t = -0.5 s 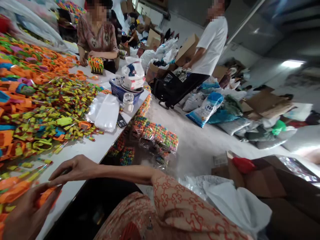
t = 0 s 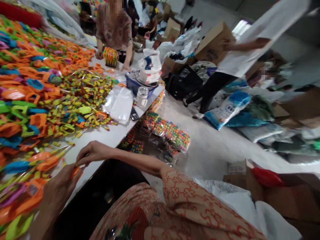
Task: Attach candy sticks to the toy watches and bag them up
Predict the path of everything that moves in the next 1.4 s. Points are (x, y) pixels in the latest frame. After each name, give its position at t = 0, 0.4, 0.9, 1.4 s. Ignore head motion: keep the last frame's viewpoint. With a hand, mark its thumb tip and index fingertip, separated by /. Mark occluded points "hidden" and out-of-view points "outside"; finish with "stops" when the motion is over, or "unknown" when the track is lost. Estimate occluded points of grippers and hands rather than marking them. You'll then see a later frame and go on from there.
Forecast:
orange toy watch: (76, 172) (48, 171) hidden hidden
right hand: (76, 168)/(79, 165) (75, 153)/(77, 151) (73, 147)/(72, 148) (79, 149)/(79, 148)

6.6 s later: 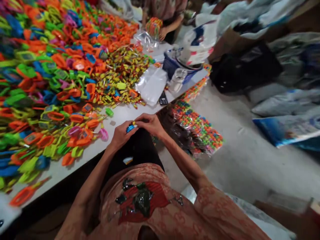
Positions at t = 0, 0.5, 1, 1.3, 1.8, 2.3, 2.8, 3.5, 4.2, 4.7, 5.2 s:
blue toy watch: (130, 128) (122, 130) (120, 130) (115, 136) (106, 137) (111, 137) (110, 140) (107, 139) (109, 137) (91, 130) hidden
yellow candy stick: (134, 124) (125, 126) (122, 127) (118, 133) (108, 132) (112, 132) (113, 137) (114, 136) hidden hidden hidden
left hand: (137, 126)/(136, 123) (129, 129)/(128, 126) (127, 130)/(126, 130) (122, 135)/(118, 140) (114, 135)/(114, 136) (118, 136)/(116, 135) (118, 137)/(113, 144) (116, 138)/(116, 139) (100, 153)/(91, 143) (88, 145)/(73, 135) (64, 177)/(44, 179)
right hand: (135, 123)/(135, 122) (124, 125)/(126, 125) (122, 126)/(123, 126) (118, 133)/(120, 133) (105, 133)/(110, 130) (109, 132)/(114, 131) (111, 137)/(114, 136) (112, 135)/(115, 135) (112, 140)/(114, 140) (91, 135)/(100, 135) unknown

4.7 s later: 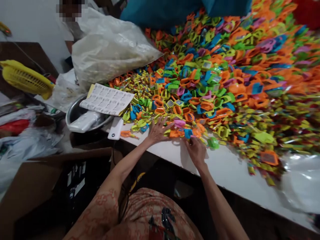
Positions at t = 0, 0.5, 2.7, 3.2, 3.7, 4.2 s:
blue toy watch: (188, 133) hidden (178, 139) (158, 129) (152, 130) (144, 135)
black plastic holder with holes: hidden hidden (159, 148) (153, 145) stops
left hand: (171, 138)/(173, 123) (144, 140)/(138, 130) unknown

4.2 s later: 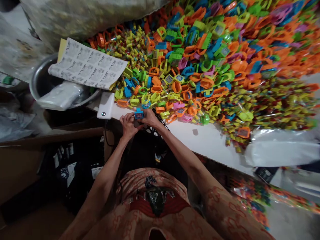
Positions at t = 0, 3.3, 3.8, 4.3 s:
lime toy watch with candy stick: hidden (152, 104) (153, 106) (146, 106)
right hand: (140, 120)/(138, 120) (148, 109)/(149, 109) (148, 112)/(148, 111) (155, 106)/(149, 102)

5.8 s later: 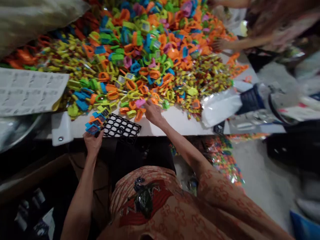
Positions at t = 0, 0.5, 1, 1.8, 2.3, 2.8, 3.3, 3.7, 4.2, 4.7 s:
blue toy watch: (92, 128) (99, 126) (108, 123) (110, 118) (103, 125) (102, 126) (103, 122) hidden hidden hidden
black plastic holder with holes: (120, 127) (125, 126) (131, 125) (130, 125) (124, 126) (130, 125) (129, 126) (126, 127) (131, 123) (130, 127)
orange toy watch with candy stick: (96, 121) (102, 119) (112, 117) hidden hidden hidden hidden hidden hidden hidden
blue toy watch with candy stick: (99, 116) (106, 115) (115, 113) hidden hidden hidden hidden hidden hidden hidden
lime toy watch with candy stick: (103, 111) (110, 109) (119, 107) hidden hidden hidden hidden hidden hidden hidden
orange toy watch with candy stick: hidden hidden hidden (149, 108) (130, 118) (116, 127) (111, 123) (110, 123) (114, 122) (111, 123)
orange toy watch with candy stick: hidden hidden hidden hidden hidden (138, 112) (138, 112) (123, 114) (114, 119) hidden

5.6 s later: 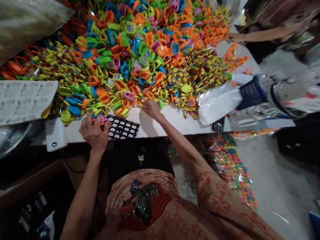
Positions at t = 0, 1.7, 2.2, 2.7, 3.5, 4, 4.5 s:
lime toy watch with candy stick: hidden (119, 108) (117, 112) (115, 116) hidden hidden hidden
orange toy watch with candy stick: hidden hidden (129, 108) (129, 108) (128, 112) (112, 128) (105, 132)
left hand: (108, 122)/(102, 116) (109, 124)/(106, 115) (109, 124)/(106, 115) (111, 124)/(106, 114) (98, 123)/(90, 113) (103, 132)/(101, 130) (103, 131)/(102, 131)
right hand: (143, 107)/(142, 107) (124, 118)/(123, 115) unknown

